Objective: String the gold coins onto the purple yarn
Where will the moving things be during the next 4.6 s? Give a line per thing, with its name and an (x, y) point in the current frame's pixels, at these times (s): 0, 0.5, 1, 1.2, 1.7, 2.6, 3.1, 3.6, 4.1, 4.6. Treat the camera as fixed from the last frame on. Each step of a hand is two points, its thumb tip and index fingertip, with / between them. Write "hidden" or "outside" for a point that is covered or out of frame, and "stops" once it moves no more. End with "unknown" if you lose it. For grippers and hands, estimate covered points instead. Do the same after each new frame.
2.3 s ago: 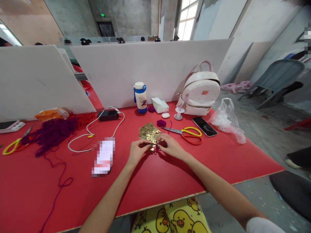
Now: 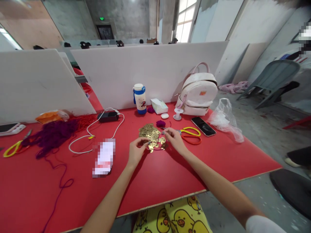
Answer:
purple yarn strand: (157, 139) (156, 140) (153, 140) (153, 141) (156, 143) (156, 147) stops
left hand: (150, 142)/(149, 140) (148, 143)/(150, 142) (145, 142)/(146, 140) (145, 142)/(146, 140) (152, 145)/(152, 137) (153, 146)/(154, 144) (150, 145)/(152, 143) (150, 144)/(152, 143) (150, 145)/(152, 143) (153, 146)/(154, 144)
right hand: (164, 132)/(164, 135) (160, 137)/(162, 139) (162, 137)/(159, 138) (163, 135)/(162, 136) (159, 138)/(157, 139) (161, 137)/(157, 135) (161, 141)/(158, 138) (161, 141)/(159, 140) (160, 138)/(158, 136) (158, 141)/(156, 140)

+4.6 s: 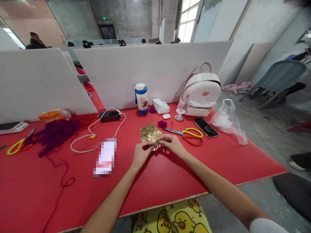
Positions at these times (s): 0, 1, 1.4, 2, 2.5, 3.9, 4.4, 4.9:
purple yarn strand: (158, 148) (158, 149) (158, 148) (159, 148) (159, 136) (157, 146) (163, 136) (174, 139)
gold coin: (155, 146) (156, 146) (155, 146) (156, 146) (152, 144) (150, 142) stops
left hand: (154, 147)/(155, 145) (154, 147)/(156, 145) (155, 147)/(156, 145) (155, 147)/(156, 144) (154, 145)/(153, 136) (151, 141)/(150, 140) stops
right hand: (159, 142)/(157, 141) (158, 142)/(156, 141) (159, 142)/(156, 142) (159, 142)/(158, 142) (175, 114)/(174, 121) (156, 139)/(156, 141) (185, 132)/(188, 144) (256, 118)/(248, 122)

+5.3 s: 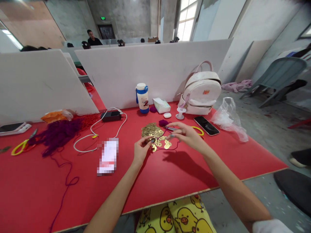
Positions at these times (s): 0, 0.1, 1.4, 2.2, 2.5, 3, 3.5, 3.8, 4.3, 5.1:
purple yarn strand: (165, 138) (160, 140) (159, 144) (159, 145) (159, 145) (159, 146) (160, 147) (161, 147) (166, 133) (160, 138)
gold coin: (153, 140) (153, 141) (155, 144) (156, 143) (156, 143) (157, 144) (157, 145) (155, 145) (152, 142) (153, 140)
left hand: (153, 141)/(153, 137) (154, 141)/(153, 135) (155, 142)/(152, 138) (156, 143)/(152, 140) (155, 143)/(151, 140) (158, 145)/(155, 143) (159, 147)/(156, 143) (156, 145)/(154, 142) (152, 143)/(151, 139) (153, 141)/(150, 139)
right hand: (172, 134)/(168, 128) (162, 136)/(161, 136) (160, 139)/(158, 142) (160, 141)/(156, 142) (159, 142)/(156, 141) (158, 142)/(158, 145) (161, 138)/(160, 141) (166, 131)/(167, 135) (204, 118)/(203, 118) (163, 135)/(166, 144)

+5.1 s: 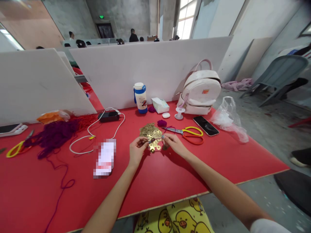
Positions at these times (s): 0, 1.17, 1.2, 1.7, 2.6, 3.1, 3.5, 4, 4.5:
purple yarn strand: (158, 139) (163, 144) (162, 144) (162, 144) (160, 144) (163, 141) (165, 140) stops
gold coin: (151, 141) (161, 150) (161, 150) (161, 154) (157, 152) (158, 151) (159, 151) (160, 151) (162, 152)
left hand: (151, 142)/(148, 140) (162, 150)/(165, 148) (161, 149)/(165, 149) (164, 153)/(162, 155) (155, 143)/(160, 143) (153, 142)/(160, 147) (157, 146)/(162, 146) (161, 151)/(161, 138) (165, 156)/(165, 147)
right hand: (162, 136)/(165, 145) (165, 136)/(165, 144) (165, 137)/(164, 145) (163, 137)/(166, 145) (162, 137)/(167, 145) (166, 133)/(169, 142) (168, 130)/(171, 140) stops

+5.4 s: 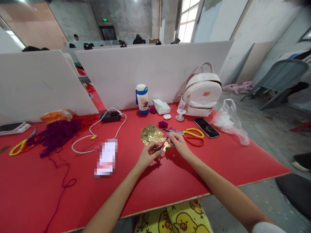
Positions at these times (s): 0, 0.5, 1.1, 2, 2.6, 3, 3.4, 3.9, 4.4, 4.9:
purple yarn strand: (164, 142) (164, 142) (165, 143) (159, 139) (159, 147) stops
gold coin: (159, 153) (160, 153) (160, 153) (152, 145) (155, 149) stops
left hand: (163, 150)/(161, 147) (162, 149)/(163, 145) (163, 150)/(167, 152) (152, 141)/(154, 142) (155, 146)/(158, 148) (155, 146)/(158, 148) (155, 143)/(154, 146) (158, 146)/(157, 149) (157, 146)/(157, 145) (156, 145)/(157, 145)
right hand: (168, 133)/(171, 143) (167, 133)/(170, 143) (169, 132)/(172, 142) (166, 134)/(166, 142) (160, 145)/(157, 147) (161, 146)/(158, 146) (158, 149)/(158, 152) (157, 150)/(156, 154) (156, 152)/(154, 154) (158, 148)/(156, 149)

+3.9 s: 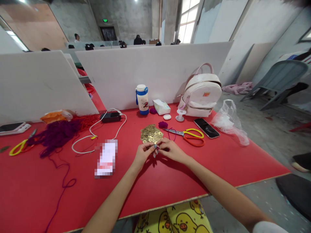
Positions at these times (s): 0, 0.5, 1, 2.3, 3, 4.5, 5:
purple yarn strand: (157, 148) (157, 148) (157, 148) (159, 148) (154, 146) (155, 154) (156, 153)
gold coin: (155, 150) (155, 150) (155, 149) (150, 154) (136, 156) (150, 143) (156, 147)
left hand: (158, 146)/(158, 149) (157, 146)/(157, 145) (156, 146)/(157, 145) (150, 149)/(150, 153) (133, 150)/(134, 157) (149, 141)/(151, 140) (156, 146)/(159, 146)
right hand: (157, 151)/(156, 154) (156, 152)/(154, 154) (158, 148)/(156, 150) (167, 137)/(165, 138) (178, 127)/(176, 128) (163, 140)/(160, 139) (161, 143)/(160, 143)

